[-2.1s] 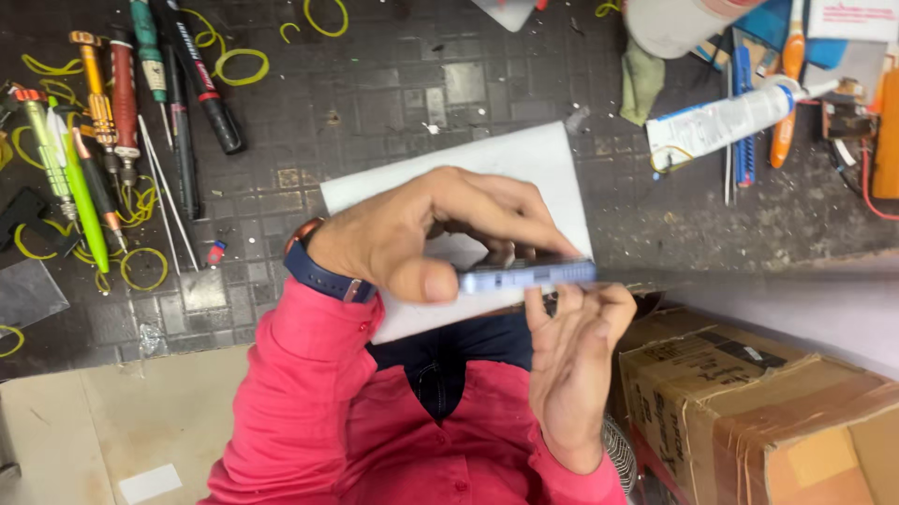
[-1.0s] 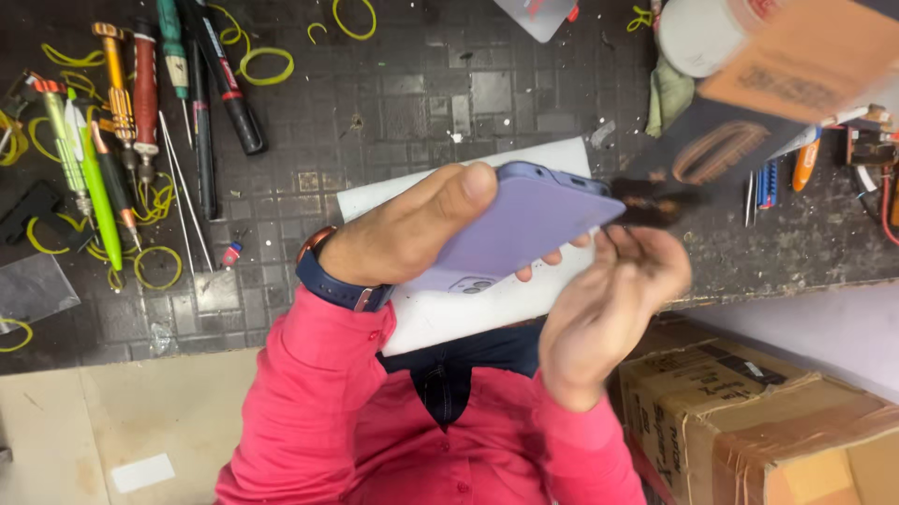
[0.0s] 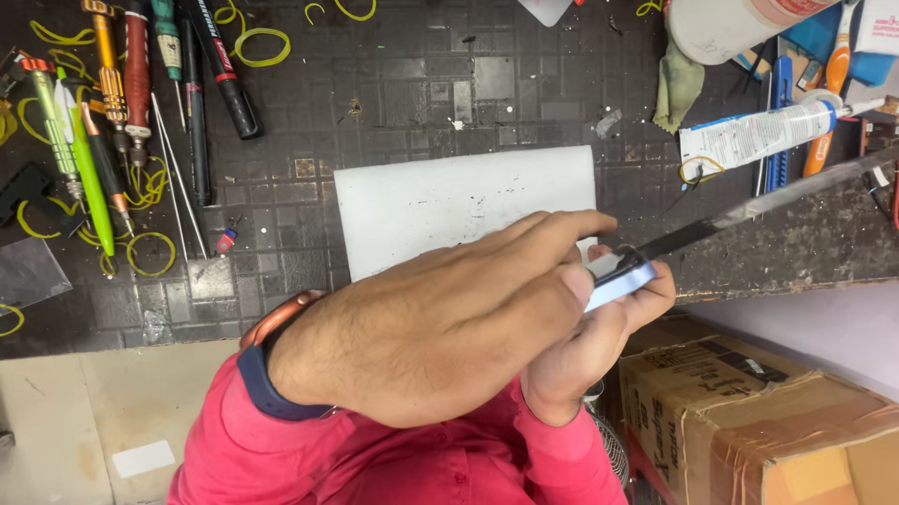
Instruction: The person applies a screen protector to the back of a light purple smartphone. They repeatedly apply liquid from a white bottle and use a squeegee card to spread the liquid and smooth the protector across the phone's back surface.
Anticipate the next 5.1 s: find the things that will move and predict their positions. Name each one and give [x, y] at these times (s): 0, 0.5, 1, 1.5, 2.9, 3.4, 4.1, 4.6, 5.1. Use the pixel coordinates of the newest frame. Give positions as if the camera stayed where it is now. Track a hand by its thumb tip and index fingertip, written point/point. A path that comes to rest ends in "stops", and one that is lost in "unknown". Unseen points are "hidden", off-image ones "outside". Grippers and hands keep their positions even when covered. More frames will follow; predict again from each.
light purple smartphone: [607, 283] [469, 300] [468, 309] [508, 218] [401, 206] [413, 191] [417, 196] [430, 187] [427, 180]
black and orange plastic card: [759, 205] [686, 135] [644, 164] [697, 234] [692, 187] [698, 255] [689, 277] [661, 301] [655, 308]
left hand: [550, 321]/[559, 293] [455, 184]/[565, 234] [467, 199]/[554, 212] [486, 255]/[468, 157] [287, 250]/[468, 170] [300, 242]/[486, 184] [308, 244]/[484, 187] [323, 229]/[477, 168] [326, 214]/[477, 167]
right hand: [618, 295]/[640, 258] [662, 310]/[657, 273] [623, 312]/[610, 185] [609, 239]/[600, 208] [554, 224]/[559, 217] [552, 248]/[575, 239] [541, 250]/[563, 242] [539, 245]/[558, 237] [531, 251]/[545, 242]

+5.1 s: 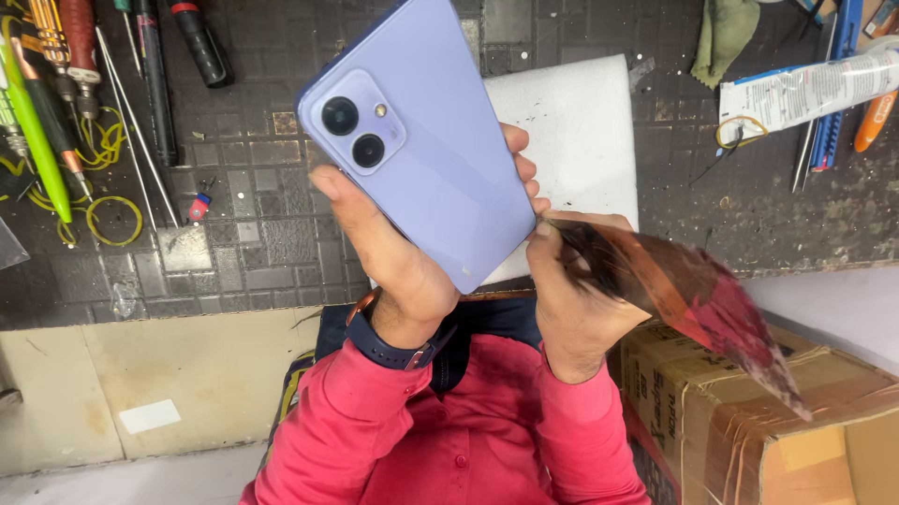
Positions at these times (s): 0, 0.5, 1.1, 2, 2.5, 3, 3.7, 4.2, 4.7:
light purple smartphone: [424, 146] [443, 151] [444, 150] [427, 150] [438, 129] [475, 164] [483, 166] [443, 155] [443, 150]
black and orange plastic card: [681, 297] [700, 276] [690, 274] [736, 220] [724, 237] [722, 303] [750, 242] [732, 235] [711, 217]
white foam sheet: [503, 180] [503, 180] [503, 180] [503, 180] [476, 206] [488, 213] [488, 199] [498, 209] [496, 197]
left hand: [305, 186]/[483, 130] [328, 178]/[499, 141] [333, 189]/[493, 136] [307, 171]/[497, 144] [327, 119]/[489, 92] [379, 91]/[535, 123] [393, 112]/[534, 124] [341, 109]/[510, 109] [337, 114]/[507, 115]
right hand: [542, 228]/[559, 219] [546, 227]/[571, 213] [545, 229]/[566, 217] [567, 226]/[583, 224] [579, 255]/[587, 235] [602, 295]/[606, 268] [596, 216]/[618, 204] [581, 246]/[580, 251] [560, 257]/[559, 254]

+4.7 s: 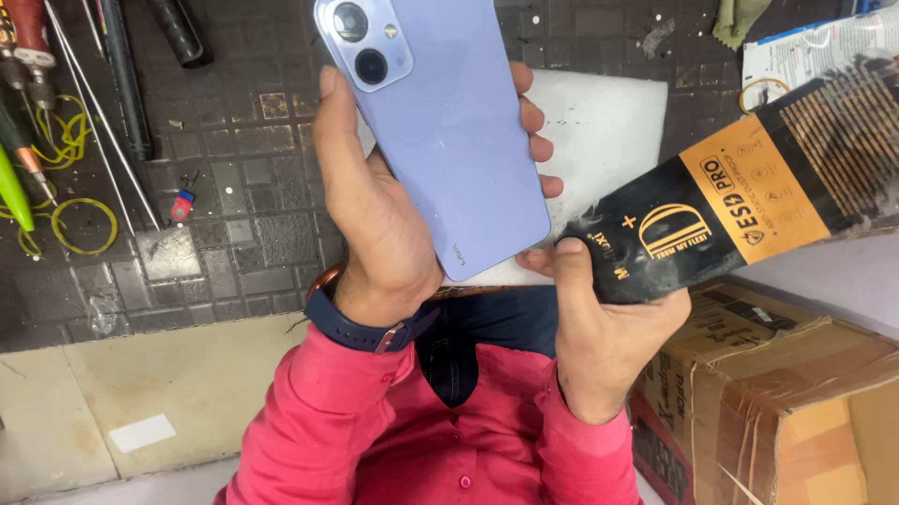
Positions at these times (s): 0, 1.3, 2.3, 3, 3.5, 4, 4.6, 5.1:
light purple smartphone: [441, 123] [437, 125] [438, 127] [447, 128] [427, 124] [416, 128] [420, 122] [433, 126]
black and orange plastic card: [742, 187] [741, 187] [687, 160] [693, 168] [681, 150] [703, 152] [707, 142] [709, 142]
left hand: [316, 84]/[511, 81] [316, 105]/[497, 75] [318, 116]/[502, 103] [340, 124]/[509, 105] [304, 117]/[489, 105] [283, 127]/[470, 94] [296, 143]/[462, 95] [311, 167]/[477, 103]
right hand: [572, 239]/[570, 235] [560, 231]/[567, 220] [536, 225]/[542, 219] [533, 224]/[538, 224] [534, 224]/[538, 222] [542, 222]/[552, 210] [549, 220]/[552, 208] [547, 217]/[551, 211]

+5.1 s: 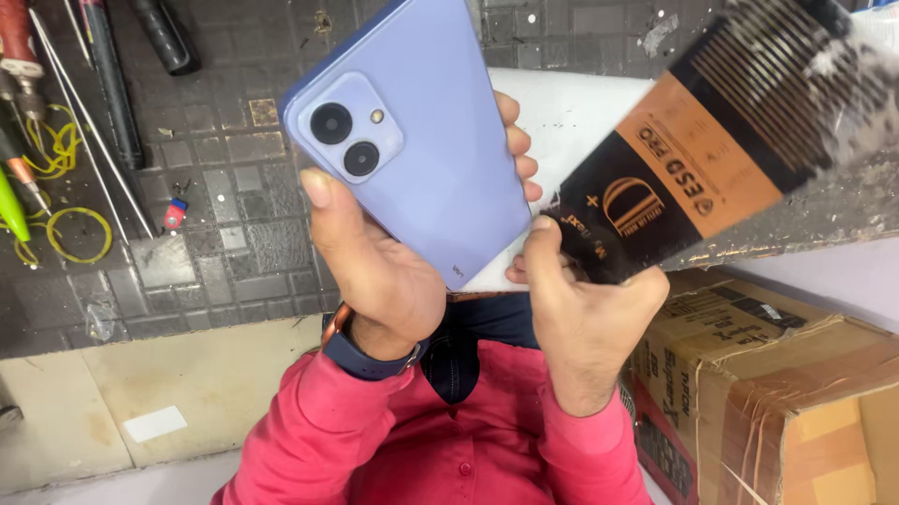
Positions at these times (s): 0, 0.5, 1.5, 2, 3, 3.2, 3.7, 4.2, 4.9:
light purple smartphone: [416, 137] [405, 145] [372, 145] [328, 161] [392, 228] [391, 229] [396, 237] stops
black and orange plastic card: [707, 147] [721, 204] [708, 164] [711, 143] [744, 127] [739, 127] [742, 116] [751, 109] [739, 100]
white foam sheet: [511, 177] [511, 177] [511, 177] [511, 177] [501, 182] [500, 182] [486, 189] [478, 207] [475, 212]
left hand: [289, 183]/[463, 110] [264, 126]/[467, 90] [267, 170]/[438, 117] [316, 221]/[416, 145] [474, 240]/[447, 158] [473, 244]/[446, 163] [478, 248]/[446, 168] [469, 255]/[457, 175] [470, 260]/[455, 181]
right hand: [540, 223]/[545, 217] [550, 236]/[552, 234] [558, 245]/[555, 242] [553, 216]/[548, 206] [574, 184]/[571, 179] [567, 182]/[569, 179] [559, 190]/[569, 183] [552, 186]/[558, 185] [548, 186]/[551, 181]

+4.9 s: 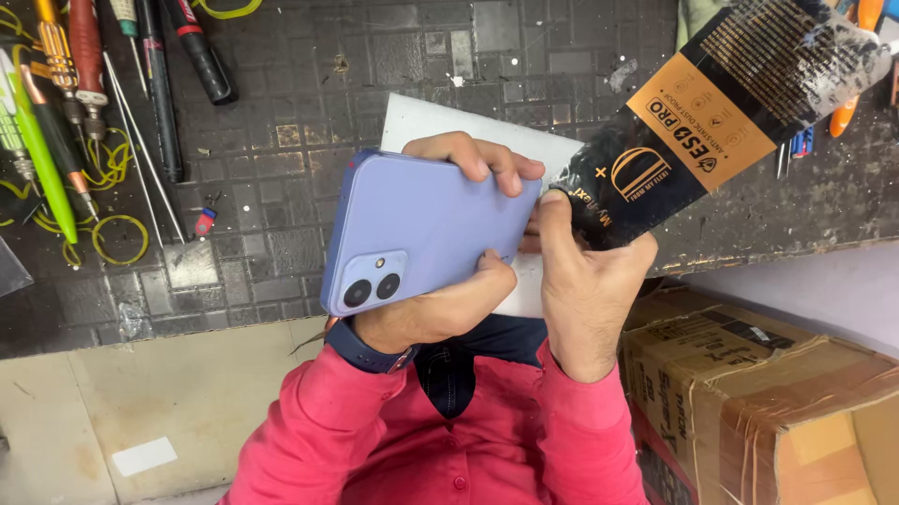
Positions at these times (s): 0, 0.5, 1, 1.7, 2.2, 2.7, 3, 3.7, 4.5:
light purple smartphone: [428, 231] [425, 225] [429, 222] [430, 231] [428, 228] [428, 227] [428, 229] [433, 172] [464, 177]
black and orange plastic card: [705, 122] [699, 122] [711, 119] [709, 122] [704, 119] [704, 124] [707, 121] [720, 191] [704, 211]
left hand: [490, 256]/[481, 183] [489, 253]/[476, 180] [492, 253]/[484, 183] [492, 257]/[487, 189] [490, 256]/[487, 182] [489, 260]/[490, 189] [490, 261]/[488, 190] [296, 159]/[490, 141] [349, 161]/[502, 147]
right hand: [553, 196]/[556, 192] [548, 197]/[553, 201] [556, 196]/[561, 191] [557, 197]/[557, 196] [554, 200]/[557, 196] [551, 199]/[553, 201] [556, 200]/[558, 203] [573, 210]/[590, 205] [545, 236]/[566, 217]

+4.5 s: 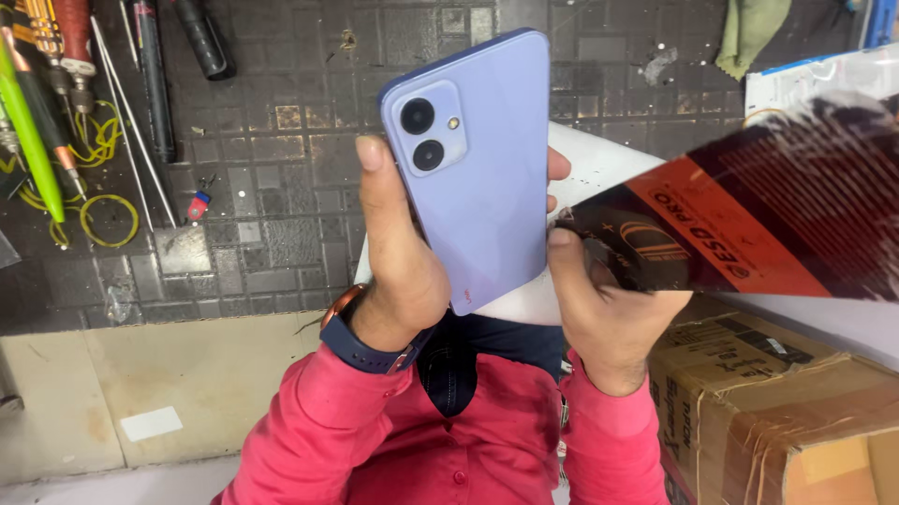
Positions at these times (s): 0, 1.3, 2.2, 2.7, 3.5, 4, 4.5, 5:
light purple smartphone: [475, 168] [465, 179] [427, 188] [387, 203] [362, 228] [365, 234] [378, 248] [382, 253]
black and orange plastic card: [737, 217] [759, 172] outside [696, 250] [649, 255] [659, 255] [656, 252] [672, 243]
white foam sheet: [511, 222] [510, 223] [437, 224] [457, 234] stops
left hand: [350, 146]/[518, 137] [343, 166]/[506, 133] [282, 147]/[466, 99] [248, 233]/[402, 129] [229, 298]/[365, 156] [235, 310]/[375, 165] [255, 322]/[396, 189] [260, 322]/[402, 196]
right hand: [559, 235]/[583, 216] [566, 222]/[577, 211] [532, 94]/[523, 101] [567, 308]/[566, 286] [532, 307]/[536, 294] [532, 309]/[536, 297] [535, 301]/[533, 296] [547, 298]/[547, 284]

